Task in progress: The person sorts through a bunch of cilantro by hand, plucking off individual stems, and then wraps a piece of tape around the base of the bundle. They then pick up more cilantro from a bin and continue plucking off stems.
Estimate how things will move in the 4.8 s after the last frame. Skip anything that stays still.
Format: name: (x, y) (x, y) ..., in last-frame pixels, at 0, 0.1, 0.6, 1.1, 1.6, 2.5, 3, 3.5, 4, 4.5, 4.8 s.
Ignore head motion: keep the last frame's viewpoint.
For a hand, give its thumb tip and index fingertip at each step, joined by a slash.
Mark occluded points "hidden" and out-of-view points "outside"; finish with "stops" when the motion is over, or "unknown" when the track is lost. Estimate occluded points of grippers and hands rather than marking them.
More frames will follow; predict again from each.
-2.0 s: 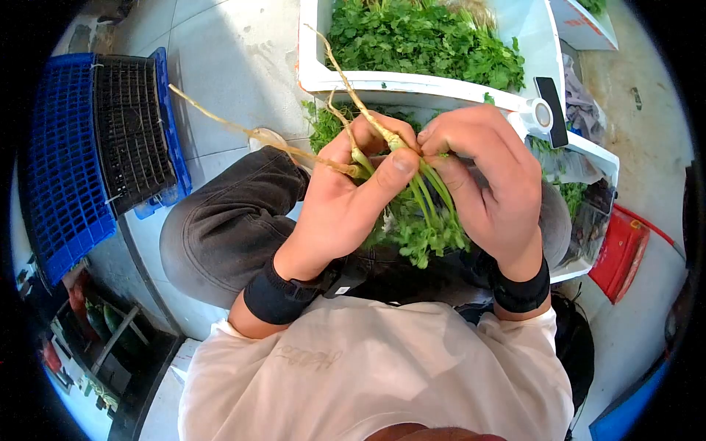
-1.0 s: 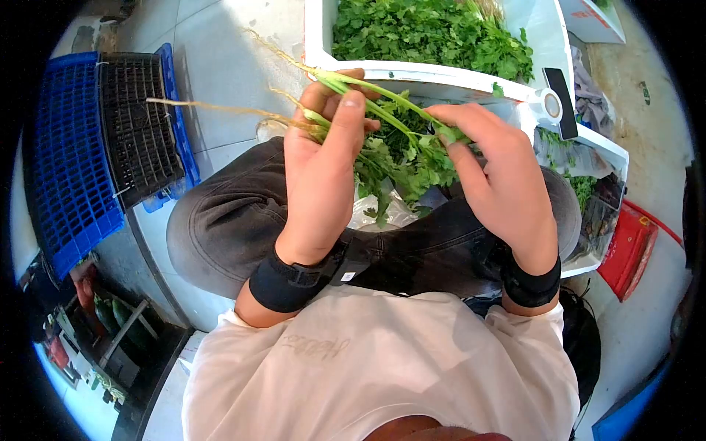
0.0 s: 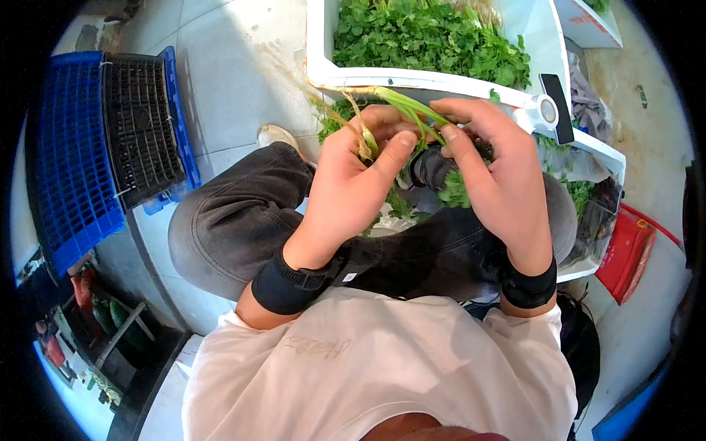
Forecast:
cilantro bunch with roots: (371, 154) (371, 154) (367, 157) (369, 190) (357, 181) (377, 170) (373, 169) (415, 202) (544, 171) (529, 142) (522, 158)
thick cilantro stalk with root: (419, 110) (420, 106) (435, 106) (511, 62) (449, 80) (391, 151) hidden hidden hidden hidden hidden
left hand: (413, 131)/(416, 118) (413, 137)/(416, 124) (410, 141)/(412, 135) (366, 135)/(382, 138) (376, 129)/(374, 83) (354, 113)/(395, 115) (364, 119)/(384, 128) (411, 125)/(428, 143) (581, 117)/(567, 123) (548, 95)/(540, 103) (541, 109)/(534, 118)
right hand: (452, 127)/(440, 103) (452, 126)/(440, 102) (458, 125)/(445, 94) (534, 90)/(526, 58) (474, 105)/(462, 74) (416, 163)/(412, 141) (436, 78)/(439, 70) (602, 123)/(592, 97) (582, 194)/(583, 184) (504, 208)/(514, 208) (518, 210)/(523, 205)

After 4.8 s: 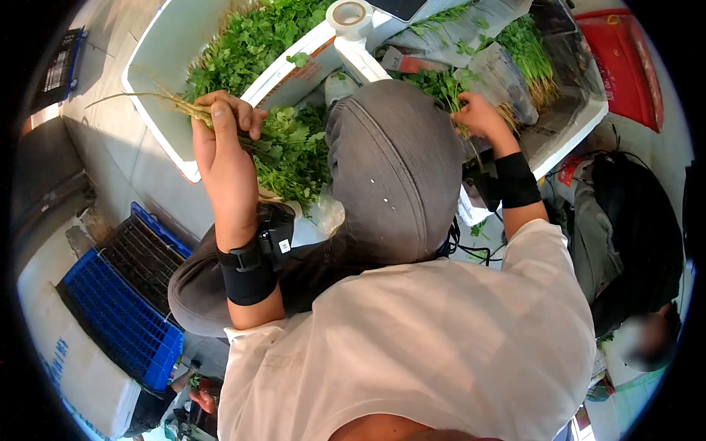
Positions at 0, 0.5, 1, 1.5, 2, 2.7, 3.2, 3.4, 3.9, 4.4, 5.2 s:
cilantro bunch with roots: (265, 138) (257, 189) (195, 282) (143, 244) (128, 228) (133, 215) (155, 200) (159, 209) (154, 219) (148, 209) (150, 211)
thin leafy cilantro sprig: (452, 99) (435, 63) (123, 221) (93, 189) (101, 194) (118, 164) (125, 153) (104, 164) (98, 193) (98, 205) (99, 186)
left hand: (219, 95)/(237, 97) (295, 150)/(280, 132) (148, 248)/(141, 209) (93, 218)/(92, 203) (100, 205)/(97, 189) (105, 187)/(98, 168) (125, 166)/(132, 143) (122, 175)/(124, 146) (102, 187)/(116, 159) (93, 196)/(102, 166) (103, 183)/(113, 155)
right hand: (456, 113)/(460, 103) (483, 129)/(468, 81) (219, 267)/(154, 226) (115, 187)/(103, 171) (121, 202)/(110, 185) (122, 154)/(122, 134) (120, 174)/(119, 157) (126, 196)/(119, 185) (127, 214)/(120, 200) (114, 212)/(110, 191) (132, 170)/(118, 161)

